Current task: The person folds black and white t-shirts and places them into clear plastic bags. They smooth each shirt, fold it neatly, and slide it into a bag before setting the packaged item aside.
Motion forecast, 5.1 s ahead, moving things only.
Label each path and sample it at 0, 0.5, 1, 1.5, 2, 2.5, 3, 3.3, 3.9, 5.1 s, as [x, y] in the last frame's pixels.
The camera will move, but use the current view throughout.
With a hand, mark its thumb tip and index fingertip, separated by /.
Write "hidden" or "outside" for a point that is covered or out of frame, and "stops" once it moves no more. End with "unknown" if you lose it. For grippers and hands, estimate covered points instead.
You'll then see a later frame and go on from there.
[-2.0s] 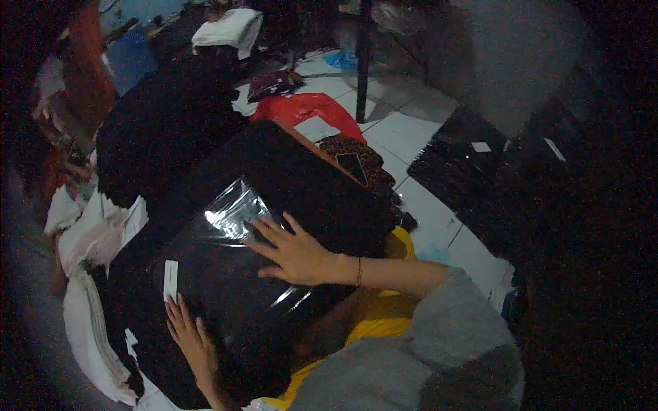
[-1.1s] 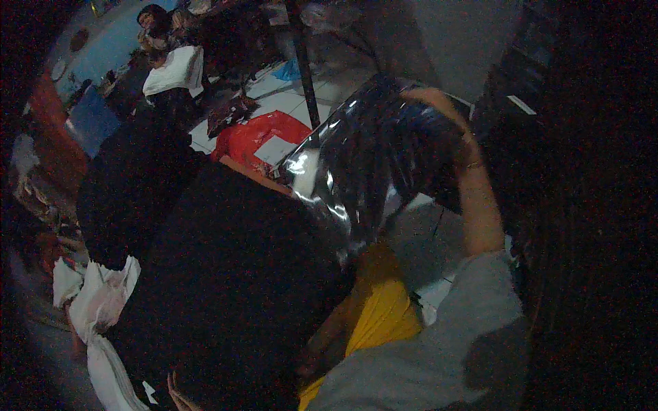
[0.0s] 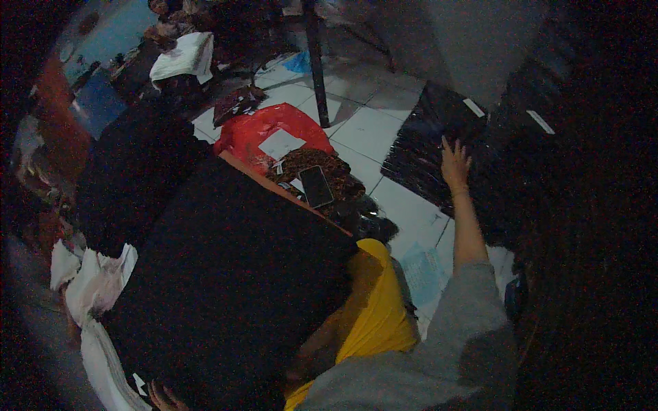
black t-shirt packed in clear bag: [444, 139] [427, 201] stops
black t-shirt with red lettering: [226, 277] [226, 277] [214, 317] [214, 315] [207, 323] [74, 211] [231, 351] [243, 343] [212, 329] [191, 338]
left hand: [165, 390]/[151, 383] outside outside outside outside unknown
right hand: [441, 155]/[443, 138] [352, 236]/[347, 219] [264, 397]/[241, 385] [292, 357]/[274, 343] [311, 298]/[290, 288] [151, 7]/[141, 11] [377, 302]/[357, 308] [407, 307]/[398, 305] [261, 196]/[274, 194] [313, 256]/[319, 233]

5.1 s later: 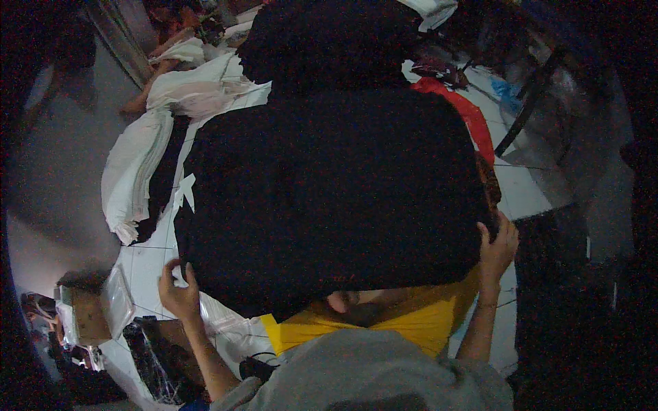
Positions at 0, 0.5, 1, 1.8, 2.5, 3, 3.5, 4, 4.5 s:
black t-shirt with red lettering: [334, 200] [315, 204] [300, 205] [300, 205] [300, 205] [337, 176] [343, 174] [343, 181] [335, 176]
left hand: [186, 266]/[178, 262] [253, 235]/[244, 212] [302, 229]/[301, 201] [257, 196]/[267, 183] [227, 230]/[214, 208] [222, 111]/[218, 128] [220, 111]/[215, 128] [221, 111]/[215, 126] [211, 105]/[211, 118]
right hand: [482, 222]/[494, 211] [397, 209]/[395, 178] [283, 180]/[291, 163] [287, 175]/[286, 161] [317, 236]/[295, 220] [435, 108]/[438, 101] [459, 106]/[464, 111] [459, 101]/[461, 115] [464, 96]/[472, 108]

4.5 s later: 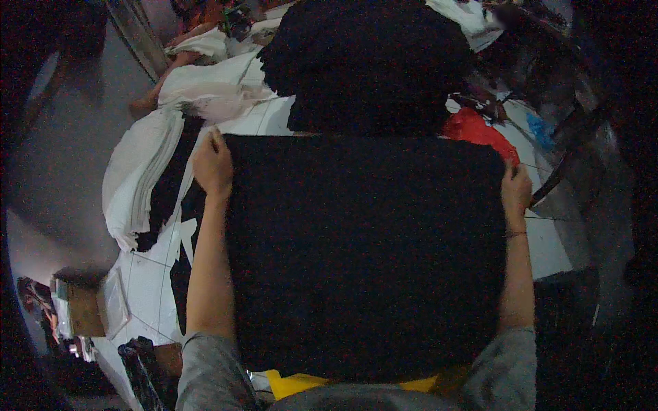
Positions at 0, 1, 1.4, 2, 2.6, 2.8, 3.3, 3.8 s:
black t-shirt with red lettering: [365, 247] [342, 310] [324, 329] [361, 307] [380, 318] [382, 306] [382, 280] [376, 292]
left hand: [218, 128]/[218, 141] [222, 241]/[220, 243] [231, 279]/[227, 271] [216, 220]/[213, 205] [190, 204]/[178, 186] [270, 226]/[272, 199] [277, 227]/[273, 199] [372, 302]/[375, 266]
right hand: [517, 152]/[521, 165] [498, 218]/[499, 198] [368, 264]/[350, 250] [500, 244]/[492, 225] [514, 281]/[505, 260] [425, 255]/[418, 231] [508, 219]/[514, 212] [521, 259]/[530, 236]

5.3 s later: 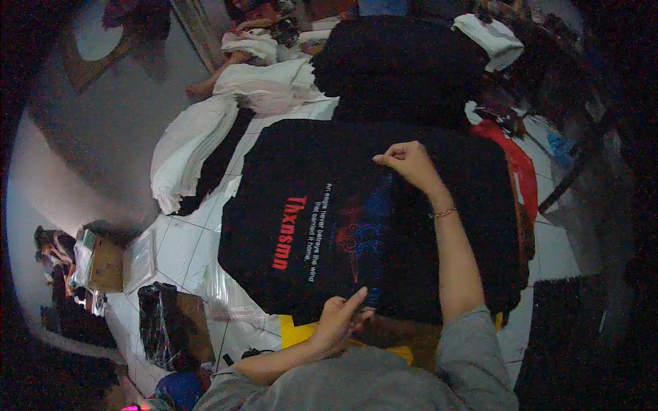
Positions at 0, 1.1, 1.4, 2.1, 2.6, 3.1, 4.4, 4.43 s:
black t-shirt with red lettering: [344, 231] [385, 251] [385, 260] [396, 260] [416, 271] [418, 263] [431, 349] [433, 346]
clear plastic bag: hidden hidden hidden [209, 271] [232, 277] [226, 274] [373, 175] [377, 179]
left hand: [361, 290]/[367, 305] [369, 299]/[385, 261] [308, 278]/[324, 258] [276, 194]/[277, 191] [274, 300]/[264, 295] [198, 280]/[202, 280] [389, 211]/[408, 196] [389, 216]/[407, 201]
right hand: [378, 162]/[387, 165] [424, 315]/[423, 286] [436, 321]/[444, 297] [444, 230]/[457, 211] [461, 228]/[472, 216] [460, 230]/[470, 211] [495, 383]/[487, 369] [497, 377]/[489, 360]

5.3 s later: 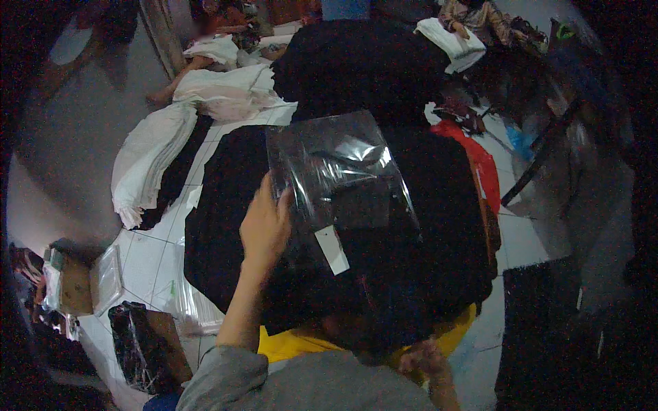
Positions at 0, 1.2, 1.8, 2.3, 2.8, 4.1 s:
black t-shirt with red lettering: [375, 277] [390, 222] [392, 211] [381, 213] [373, 211] [397, 235]
clear plastic bag: [341, 185] [388, 200] [378, 195] [363, 197] [370, 200] [396, 229]
left hand: [301, 201]/[280, 170] [339, 184]/[311, 144] [303, 172]/[314, 188] [318, 183]/[318, 191] [308, 180]/[302, 183] [330, 145]/[328, 128]
right hand: [421, 322]/[415, 320] [450, 277]/[446, 269] [377, 159]/[375, 146] [326, 170]/[331, 150] [316, 188]/[316, 164] [444, 290]/[425, 277]

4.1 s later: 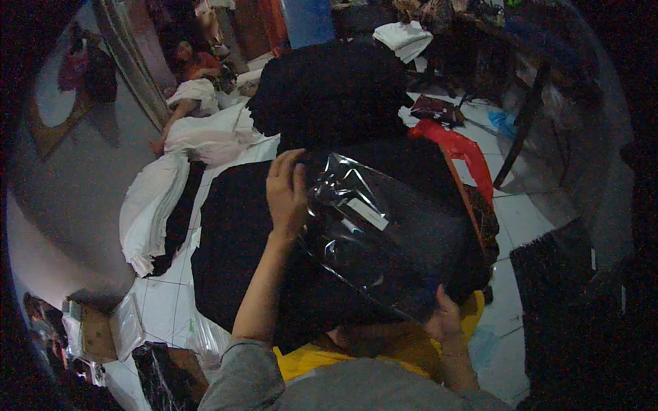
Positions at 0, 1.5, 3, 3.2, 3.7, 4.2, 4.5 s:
black t-shirt with red lettering: [380, 241] [364, 232] [330, 232] [338, 237] [335, 232] [322, 210] [322, 212]
clear plastic bag: [375, 236] [364, 232] [328, 231] [336, 236] [333, 232] [321, 213] [323, 216]
left hand: [302, 172]/[299, 157] [346, 132]/[337, 102] [301, 178]/[296, 172] [313, 171]/[300, 154] [315, 185]/[306, 164] [332, 266]/[330, 222] [382, 276]/[389, 263]
right hand: [440, 284]/[420, 276] [473, 262]/[472, 247] [340, 187]/[342, 175] [328, 178]/[335, 153] [348, 181]/[347, 162] [364, 228]/[355, 212] [402, 248]/[386, 239]

